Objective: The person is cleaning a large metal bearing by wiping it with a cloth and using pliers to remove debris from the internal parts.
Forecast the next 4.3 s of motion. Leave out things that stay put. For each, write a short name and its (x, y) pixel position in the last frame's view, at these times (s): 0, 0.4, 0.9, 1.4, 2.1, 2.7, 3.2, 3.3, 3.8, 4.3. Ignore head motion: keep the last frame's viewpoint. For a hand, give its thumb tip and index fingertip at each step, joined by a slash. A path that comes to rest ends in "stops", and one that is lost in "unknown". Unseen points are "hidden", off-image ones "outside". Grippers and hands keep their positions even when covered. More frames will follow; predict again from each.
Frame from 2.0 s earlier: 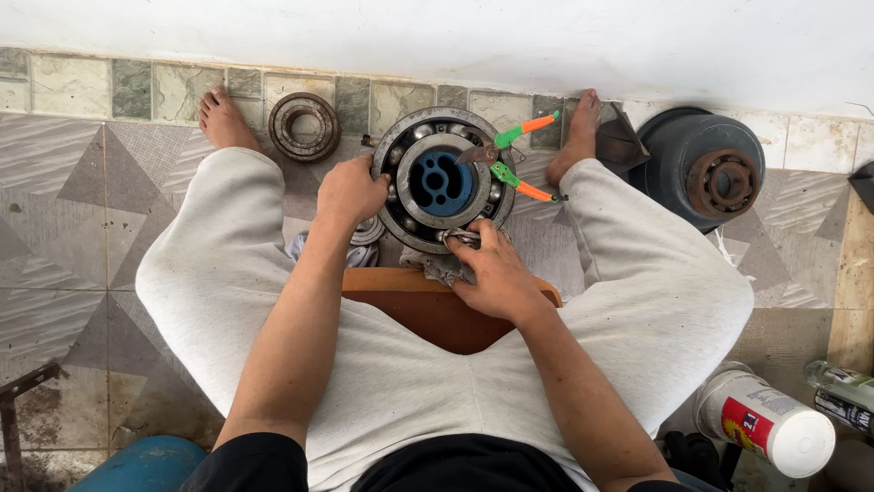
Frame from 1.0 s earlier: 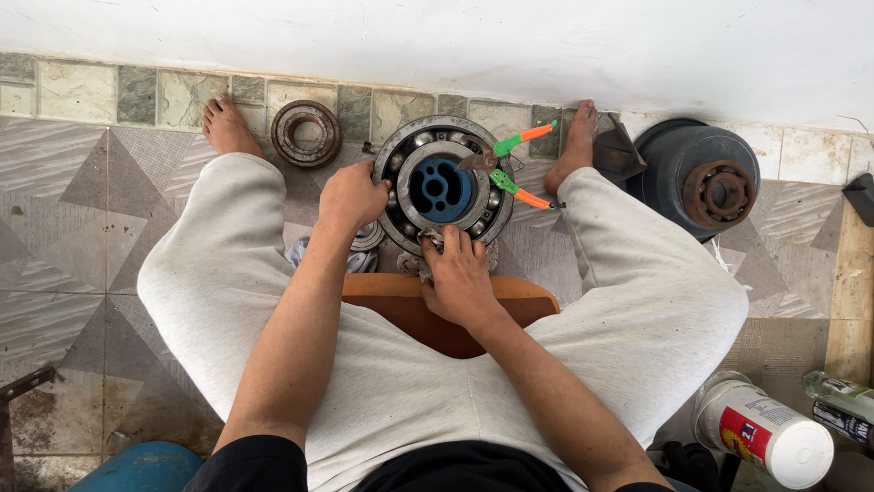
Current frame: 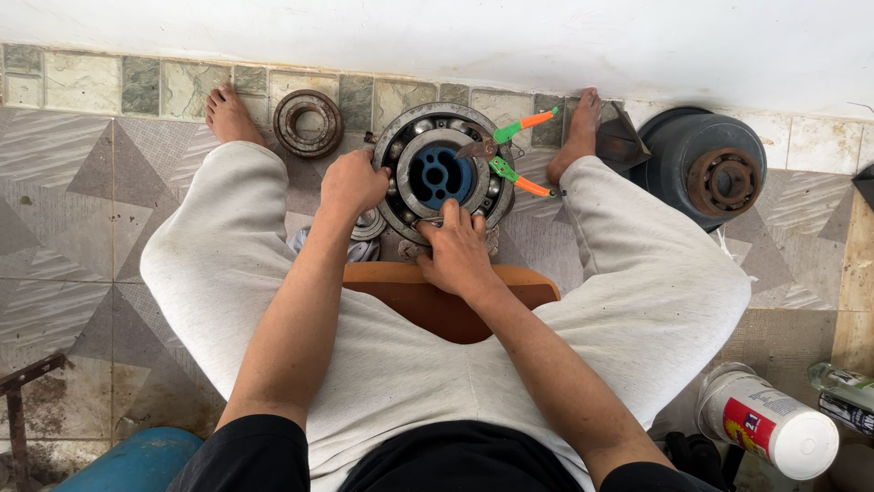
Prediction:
dirty grey cloth: (423, 243) (418, 247) (454, 257) (468, 227) (495, 173) (500, 242) (473, 231) (477, 229) (485, 238) (482, 237)
green and orange pliers: (496, 150) (496, 150) (496, 150) (496, 150) (473, 125) stops
left hand: (386, 171)/(370, 158) (388, 172)/(371, 159) (390, 171)/(375, 164) (417, 166)/(384, 116) (415, 190)/(367, 163) (499, 221)/(506, 183) (466, 182)/(467, 196) (465, 181)/(466, 196) (493, 206)/(492, 227) (474, 196)/(477, 205)
right hand: (424, 255)/(423, 232) (426, 254)/(430, 234) (475, 225)/(470, 204) (466, 211)/(479, 190) (496, 173)/(495, 154) (519, 200)/(517, 186) (502, 214)/(513, 207) (512, 210)/(528, 210) (529, 202)/(523, 197) (529, 192)/(524, 187)

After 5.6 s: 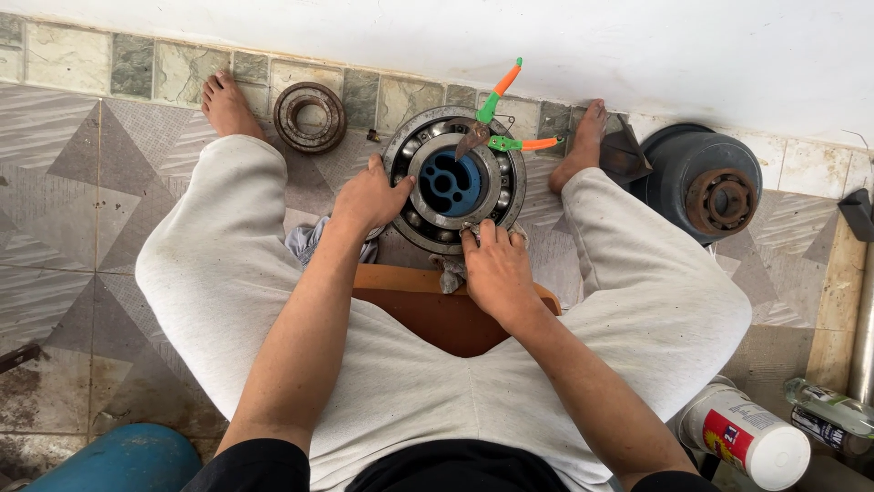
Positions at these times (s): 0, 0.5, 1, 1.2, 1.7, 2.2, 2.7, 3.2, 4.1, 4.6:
right hand: (477, 262)/(467, 236) (473, 261)/(468, 248) (471, 265)/(463, 244) (467, 259)/(462, 248) (472, 230)/(465, 233) (479, 265)/(466, 239) (473, 263)/(470, 239) (474, 266)/(465, 242) (471, 266)/(466, 247) (476, 258)/(468, 240)

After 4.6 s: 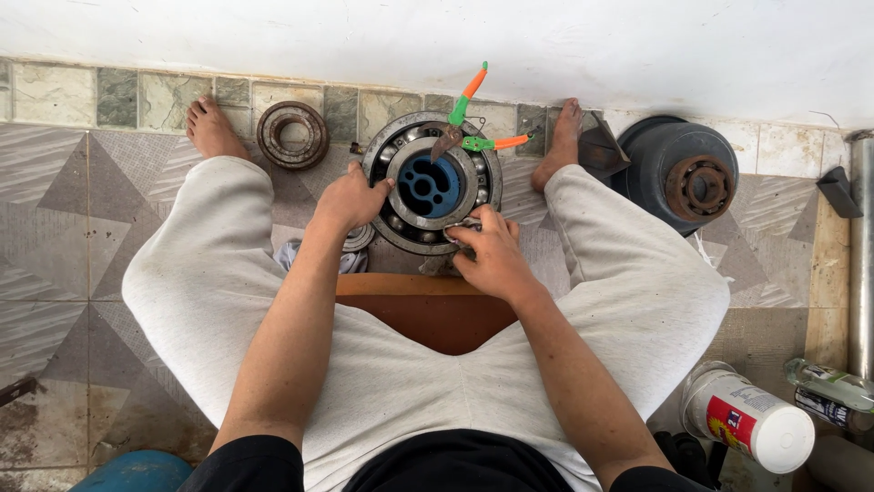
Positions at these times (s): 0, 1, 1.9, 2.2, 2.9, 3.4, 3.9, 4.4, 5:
right hand: (459, 256)/(450, 239) (454, 271)/(448, 242) (449, 273)/(445, 237) (449, 267)/(448, 235) (447, 276)/(444, 244) (447, 270)/(447, 236) (461, 236)/(456, 226) (455, 251)/(455, 240) (439, 262)/(450, 236)

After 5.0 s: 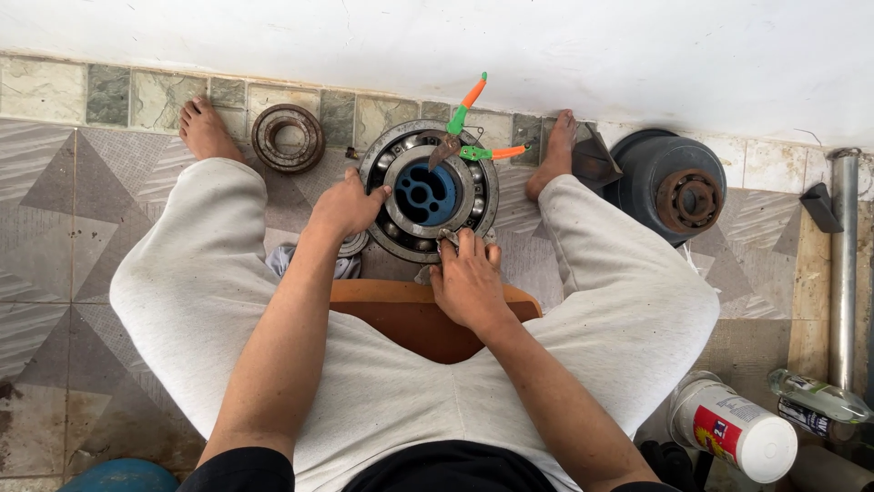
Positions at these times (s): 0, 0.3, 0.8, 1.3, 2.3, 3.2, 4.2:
right hand: (434, 270)/(445, 245) (432, 271)/(446, 249) (425, 276)/(437, 249) (419, 278)/(438, 246) (418, 291)/(430, 253) (420, 287)/(419, 253) (448, 267)/(446, 245)

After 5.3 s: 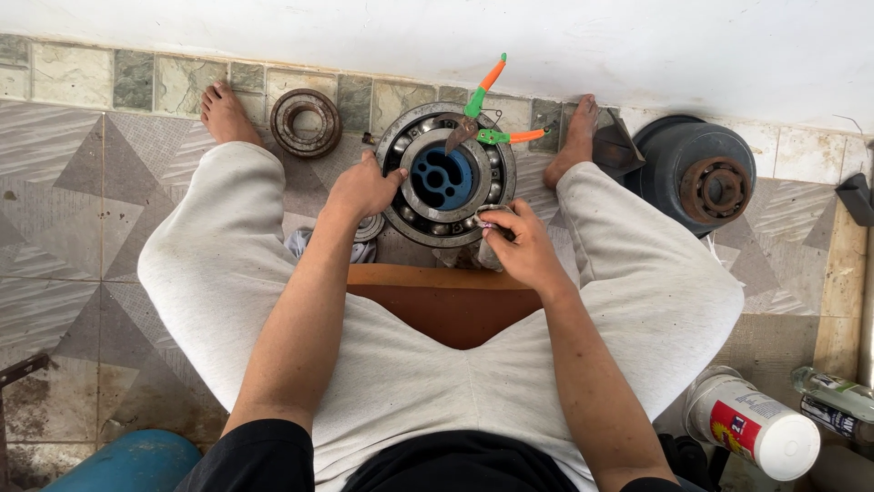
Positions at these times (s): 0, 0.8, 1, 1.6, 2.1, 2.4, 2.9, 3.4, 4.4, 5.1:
dirty grey cloth: (475, 251) (482, 231) (469, 229) (480, 244) (468, 267) (453, 261) (460, 270) (464, 268) (449, 261) (445, 256)
left hand: (403, 169)/(367, 157) (485, 231)/(476, 205) (462, 193)/(441, 214) (483, 229)/(483, 245) (387, 170)/(368, 147) (392, 178)/(364, 155) stops
right hand: (487, 234)/(478, 224) (506, 210)/(499, 198) (505, 212)/(499, 210) (485, 248)/(493, 198) (475, 259)/(466, 222) (460, 270)/(457, 228) (455, 279)/(457, 230) (455, 273)/(458, 226) (461, 270)/(461, 227) (454, 264)/(467, 231)

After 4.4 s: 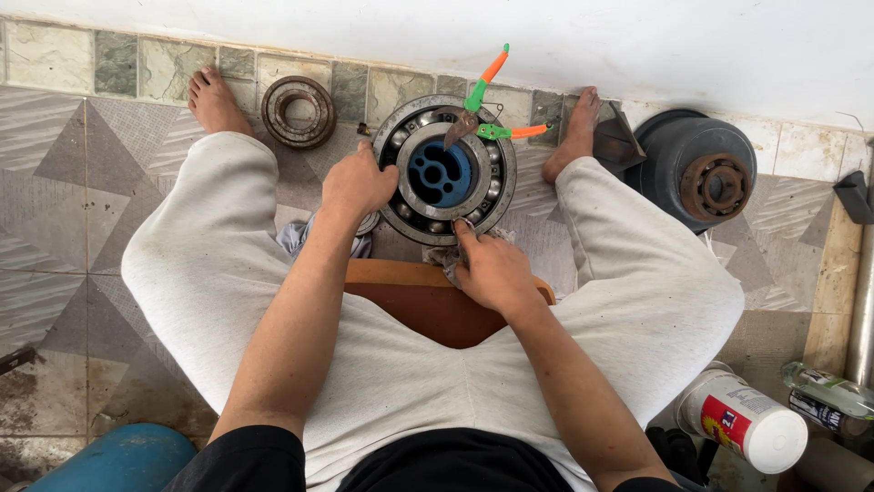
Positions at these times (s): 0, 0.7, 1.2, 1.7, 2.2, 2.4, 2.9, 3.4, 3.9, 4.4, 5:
right hand: (457, 269)/(458, 225) (450, 263)/(464, 229) (453, 266)/(454, 228) (443, 275)/(455, 223) (449, 269)/(457, 222) (455, 262)/(460, 222) (457, 256)/(459, 225) (446, 257)/(455, 225) (462, 262)/(454, 227) (481, 245)/(457, 227) (477, 259)/(462, 229)

